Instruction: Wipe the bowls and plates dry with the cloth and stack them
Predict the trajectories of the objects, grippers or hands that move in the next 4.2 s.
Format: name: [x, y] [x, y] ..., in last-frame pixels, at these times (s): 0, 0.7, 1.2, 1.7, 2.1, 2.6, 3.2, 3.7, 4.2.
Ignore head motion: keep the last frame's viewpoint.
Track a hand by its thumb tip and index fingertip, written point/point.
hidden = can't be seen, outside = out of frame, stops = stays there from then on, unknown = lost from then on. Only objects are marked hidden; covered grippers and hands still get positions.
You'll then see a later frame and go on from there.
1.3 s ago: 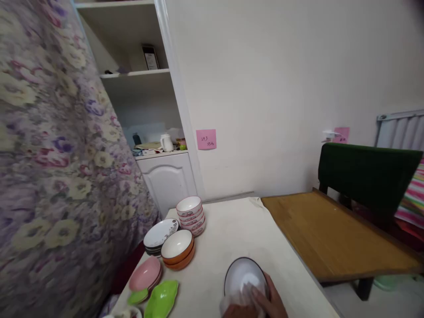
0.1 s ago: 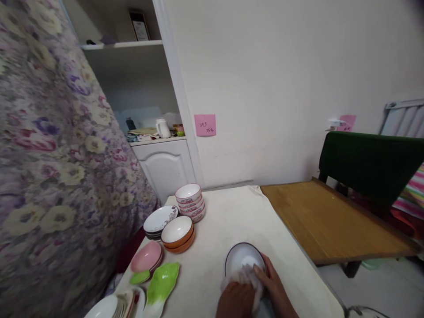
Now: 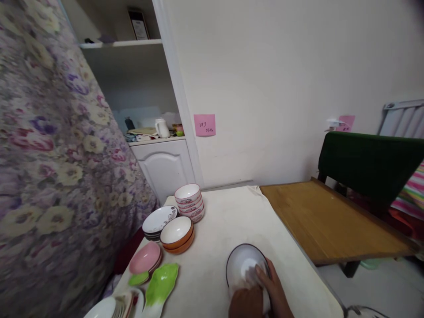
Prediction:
red bowl with white inside: [247, 269] [245, 268] [247, 265] [245, 269] [241, 267] [242, 270] [241, 269] [244, 265] [255, 261]
white cloth: [249, 282] [244, 281] [253, 279] [250, 280] [247, 277] [248, 276] [247, 269] [253, 281] [222, 280]
left hand: [254, 300]/[255, 296] [251, 300]/[253, 297] [254, 298]/[256, 291] [254, 302]/[254, 284] [247, 298]/[249, 287] [259, 307]/[257, 273] [264, 308]/[255, 267] [258, 296]/[258, 286] [203, 280]/[227, 265]
right hand: [259, 263]/[256, 254] [254, 267]/[252, 255] [259, 264]/[256, 252] [256, 265]/[253, 255] [251, 266]/[252, 253] [255, 261]/[251, 257] [254, 259]/[249, 260] [258, 257]/[252, 262] [265, 260]/[267, 245]

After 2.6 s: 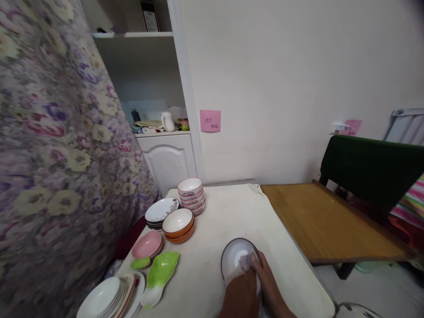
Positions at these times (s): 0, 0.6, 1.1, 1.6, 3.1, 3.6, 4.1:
red bowl with white inside: [240, 261] [239, 260] [242, 256] [253, 253] [237, 272] [237, 279] [235, 283]
white cloth: [245, 268] [244, 261] [250, 272] [220, 269] [222, 251] [227, 252] [225, 256]
left hand: [254, 296]/[254, 265] [259, 297]/[252, 260] [254, 286]/[255, 276] [203, 267]/[226, 256] [228, 265]/[227, 247] [230, 268]/[232, 249] [225, 276]/[232, 254]
right hand: [253, 254]/[249, 250] [252, 252]/[247, 253] [256, 250]/[250, 254] [263, 253]/[265, 240] [247, 285]/[242, 254] [249, 289]/[240, 256] [245, 288]/[239, 260]

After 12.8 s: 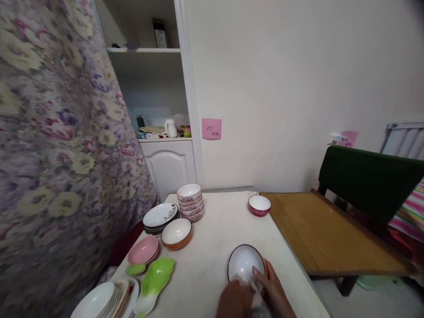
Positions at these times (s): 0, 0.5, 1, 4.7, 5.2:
orange bowl with white inside: hidden [240, 267] [241, 272] [246, 276] [241, 289]
white cloth: [250, 289] [250, 292] [242, 284] hidden [229, 287]
left hand: [251, 299]/[251, 295] [249, 298]/[250, 288] [256, 303]/[257, 284] unknown

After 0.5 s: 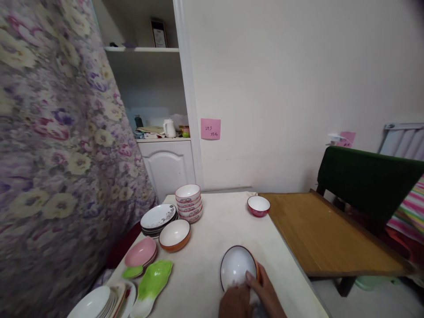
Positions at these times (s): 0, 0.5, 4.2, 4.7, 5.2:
orange bowl with white inside: [239, 269] [240, 274] [246, 278] [241, 292] [235, 282]
white cloth: [249, 294] [241, 286] hidden [228, 291] [226, 289]
left hand: [249, 301]/[249, 291] [255, 306]/[257, 286] unknown
right hand: [251, 270]/[251, 258] [255, 265]/[248, 264] [256, 279]/[259, 256] [251, 301]/[244, 267] [246, 291]/[247, 266]

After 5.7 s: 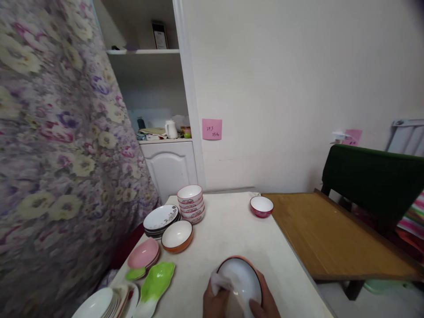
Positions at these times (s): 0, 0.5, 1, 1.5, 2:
left hand: [228, 287]/[227, 272] [228, 286]/[226, 269] [226, 285]/[225, 267] [225, 283]/[223, 265] [229, 283]/[229, 261]

